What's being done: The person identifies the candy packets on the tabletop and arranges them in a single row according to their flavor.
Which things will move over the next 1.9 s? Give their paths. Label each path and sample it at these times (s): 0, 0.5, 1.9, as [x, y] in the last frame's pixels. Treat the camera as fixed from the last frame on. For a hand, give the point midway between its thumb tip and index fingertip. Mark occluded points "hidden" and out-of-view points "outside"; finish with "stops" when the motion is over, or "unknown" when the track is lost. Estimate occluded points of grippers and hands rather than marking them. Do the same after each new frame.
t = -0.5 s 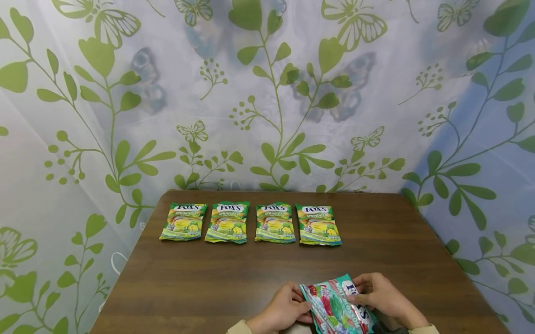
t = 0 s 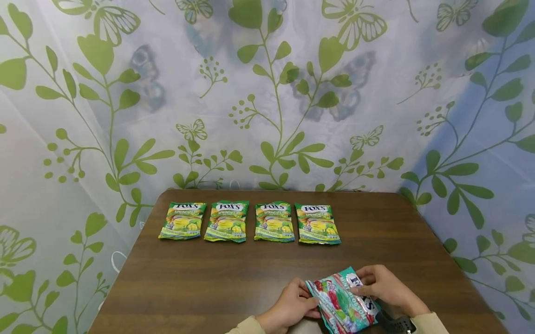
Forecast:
teal and red Fox's candy packet: [344, 301] [355, 281] [372, 229]
left hand: [320, 297] [335, 283] [369, 250]
right hand: [357, 283] [365, 261] unknown

